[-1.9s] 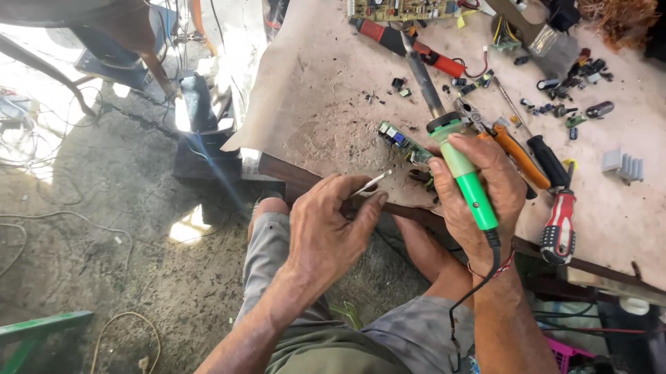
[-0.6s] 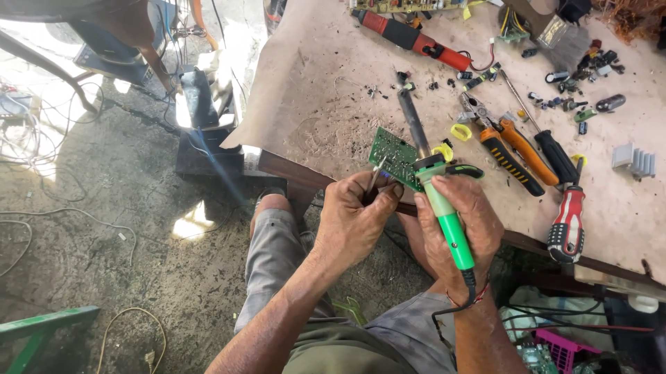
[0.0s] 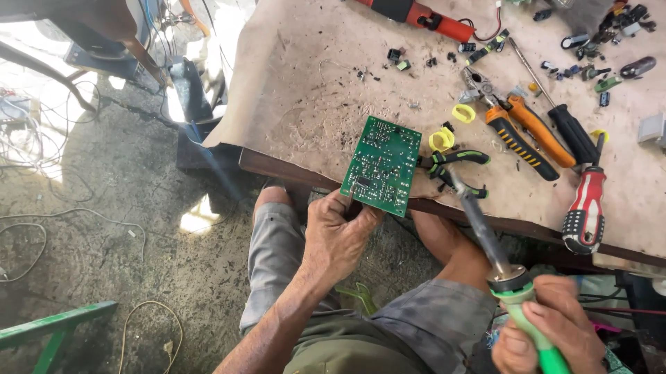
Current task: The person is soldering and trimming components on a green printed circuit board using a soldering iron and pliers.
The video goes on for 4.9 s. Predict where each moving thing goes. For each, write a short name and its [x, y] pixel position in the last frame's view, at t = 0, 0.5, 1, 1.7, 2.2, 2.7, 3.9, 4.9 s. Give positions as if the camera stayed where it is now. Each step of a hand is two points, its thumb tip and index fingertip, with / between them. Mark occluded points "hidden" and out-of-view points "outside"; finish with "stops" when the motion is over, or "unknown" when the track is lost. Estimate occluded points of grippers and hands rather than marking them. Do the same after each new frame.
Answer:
green soldering iron: [514, 293] [469, 291] [452, 291] [449, 283] [455, 276] [454, 275] [454, 276] [428, 216]
green printed circuit board: [382, 166] [380, 167] [376, 172] [376, 172] [376, 172] [374, 173] [381, 174] [373, 177]
thin metal rod: [350, 199] [359, 214] [355, 221] [357, 220] [357, 218] [350, 219] hidden hidden
left hand: [383, 198]/[343, 222] [369, 207]/[365, 219] [367, 214]/[350, 231] [367, 214]/[349, 233] [367, 216]/[349, 235] [370, 212]/[347, 239] [362, 213]/[344, 235] [375, 216]/[363, 241]
right hand: [518, 317]/[527, 301] [480, 312]/[490, 283] [461, 316]/[469, 291] [459, 310]/[465, 281] [467, 301]/[470, 272] [467, 298]/[467, 269] [471, 299]/[472, 274] [394, 231]/[422, 230]

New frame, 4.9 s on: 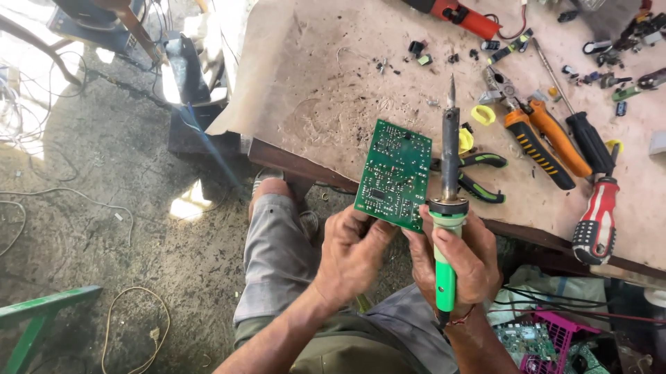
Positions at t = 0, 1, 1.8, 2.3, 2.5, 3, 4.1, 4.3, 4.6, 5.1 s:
green soldering iron: [448, 218] [470, 214] [533, 144] [588, 96] [592, 102] [592, 114] [481, 188] [482, 190] [474, 194] [457, 200]
green printed circuit board: [394, 173] [407, 173] [455, 131] [488, 107] [495, 108] [495, 114] [438, 155] [437, 158] [432, 160] [420, 164]
black and green cutting pliers: [475, 171] [475, 171] [475, 171] [475, 171] [528, 169] [516, 169] [360, 204] [366, 215] [401, 258] [421, 270]
thin metal rod: hidden [360, 201] [365, 126] stops
left hand: [396, 216]/[379, 241] [366, 223]/[369, 207] [386, 179]/[398, 169] [479, 189]/[495, 163] [478, 186]/[494, 171] [478, 192]/[495, 198] [339, 217]/[336, 187] [355, 221]/[364, 211] [387, 253]/[407, 253] [409, 243]/[448, 270]
right hand: [410, 231]/[443, 233] [432, 224]/[464, 230] [513, 153]/[534, 145] [553, 114]/[592, 102] [556, 123]/[593, 111] [559, 128]/[596, 118] [464, 195]/[471, 196] [466, 196]/[475, 196] [455, 206]/[473, 208] [437, 218]/[459, 214]

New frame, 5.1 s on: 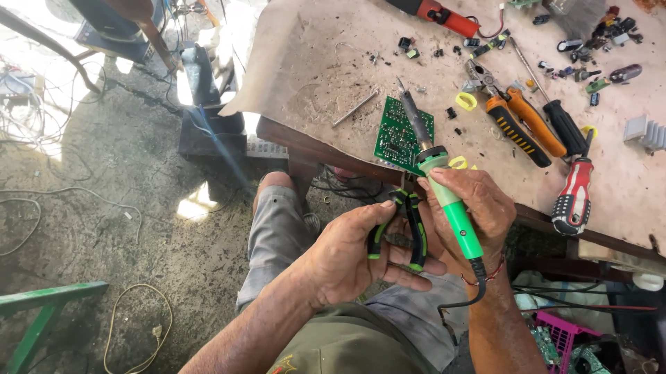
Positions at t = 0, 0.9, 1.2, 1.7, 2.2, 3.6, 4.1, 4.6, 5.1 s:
green soldering iron: [436, 166] [454, 160] [445, 164] [445, 164] [440, 174] [456, 264] [458, 262] [456, 260] [466, 247]
green printed circuit board: [403, 136] [414, 132] [407, 136] [408, 136] [407, 141] [395, 151] stops
black and green cutting pliers: [401, 216] [407, 211] [406, 211] [409, 205] [407, 207] [384, 212] stops
left hand: [394, 204]/[430, 228] [404, 202]/[432, 234] [403, 197]/[428, 230] [404, 187]/[436, 227] [401, 183]/[415, 227] [371, 207]/[382, 228] [369, 206]/[381, 227] stops
right hand: [420, 185]/[437, 177] [436, 176]/[456, 168] [431, 183]/[448, 172] [432, 184]/[449, 175] [429, 191]/[443, 182] [464, 290]/[470, 267] [462, 286]/[468, 265] [459, 286]/[464, 266] [477, 270]/[477, 249]

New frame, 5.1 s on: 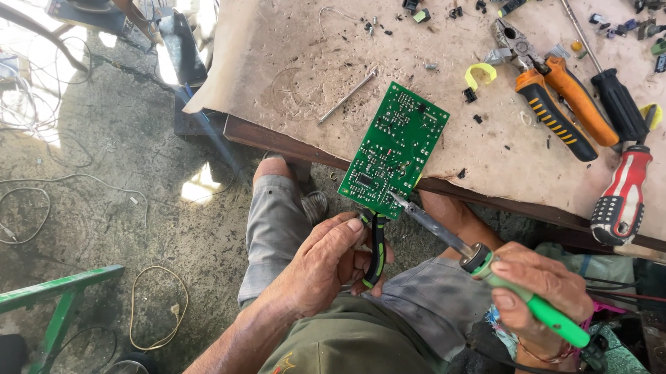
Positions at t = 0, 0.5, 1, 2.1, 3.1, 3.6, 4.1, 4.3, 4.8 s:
green soldering iron: [483, 264] [482, 267] [483, 267] [471, 276] [411, 210] [425, 194] [408, 197] [414, 196] [489, 138]
green printed circuit board: [394, 151] [395, 151] [395, 151] [394, 151] [392, 148] [392, 145] [395, 140] [406, 136] [423, 133]
black and green cutting pliers: [375, 240] [375, 241] [374, 240] [373, 240] [373, 238] [379, 234] [374, 230] [380, 227] [416, 208]
left hand: [362, 222]/[375, 243] [362, 221]/[375, 245] [361, 220]/[373, 247] [360, 220]/[369, 247] [359, 215]/[380, 249] [369, 215]/[376, 240] [358, 206]/[355, 234] [364, 205]/[361, 234] [405, 189]/[418, 230]
right hand: [496, 293]/[497, 267] [495, 301]/[499, 270] [495, 301]/[498, 270] [471, 304]/[481, 283] [406, 222]/[407, 222] [414, 205]/[418, 206] [418, 223]/[399, 216] [425, 219]/[402, 217] [470, 159]/[489, 153]

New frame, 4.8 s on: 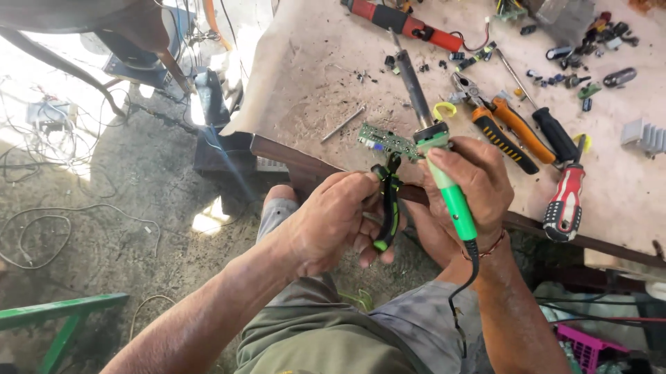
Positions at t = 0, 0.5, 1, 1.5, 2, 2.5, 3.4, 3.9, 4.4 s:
green soldering iron: [435, 145] [427, 138] [430, 138] [411, 155] [440, 250] [430, 283] [428, 282] [429, 280] [434, 265]
green printed circuit board: [390, 142] [385, 142] [385, 141] [373, 147] [362, 170] stops
black and green cutting pliers: [388, 195] [384, 193] [384, 193] [383, 209] [350, 243] [349, 246] [347, 246] [345, 245] [343, 243]
left hand: [380, 182]/[390, 212] [374, 184]/[381, 214] [375, 182]/[384, 209] [371, 200]/[392, 222] [341, 231]/[352, 250] [342, 231]/[352, 254] [339, 231]/[347, 250] [339, 232]/[346, 252] [336, 228]/[341, 252]
right hand: [426, 162]/[434, 154] [417, 159]/[426, 147] [421, 156]/[429, 148] [401, 176]/[411, 163] [440, 276]/[449, 257] [433, 308]/[444, 286] [430, 309]/[442, 286] [435, 303]/[444, 281] [442, 285]/[447, 262]

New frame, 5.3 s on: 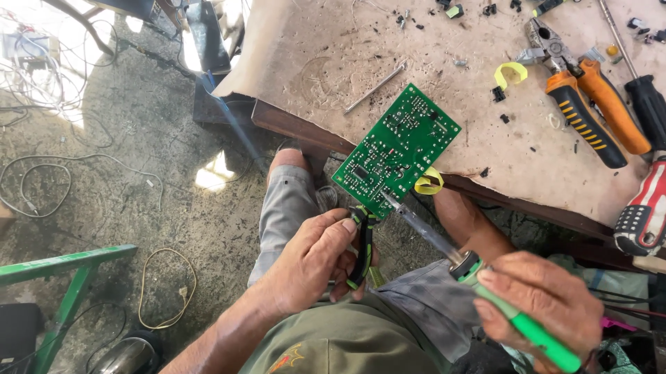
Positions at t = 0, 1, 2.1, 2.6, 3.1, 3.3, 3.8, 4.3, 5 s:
green soldering iron: [472, 272] [450, 281] [635, 188] [550, 131] [505, 132] [501, 127] [527, 129] [540, 128] outside
green printed circuit board: [396, 152] [395, 151] [492, 35] [476, 65] stops
black and green cutting pliers: [362, 239] [365, 240] [517, 134] [414, 159] [475, 79] outside hidden hidden [392, 11]
left hand: [355, 220]/[363, 246] [356, 221]/[364, 244] [512, 104]/[511, 157] [398, 148]/[427, 157] [520, 52]/[470, 92] outside [654, 18]/[638, 3] outside [389, 29]/[384, 20]
right hand: [476, 298]/[488, 274] [447, 313]/[458, 292] [551, 204]/[620, 205] [523, 159]/[540, 135] [484, 153]/[510, 125] [473, 159]/[500, 126] [507, 161]/[523, 131] [512, 159]/[531, 132] outside

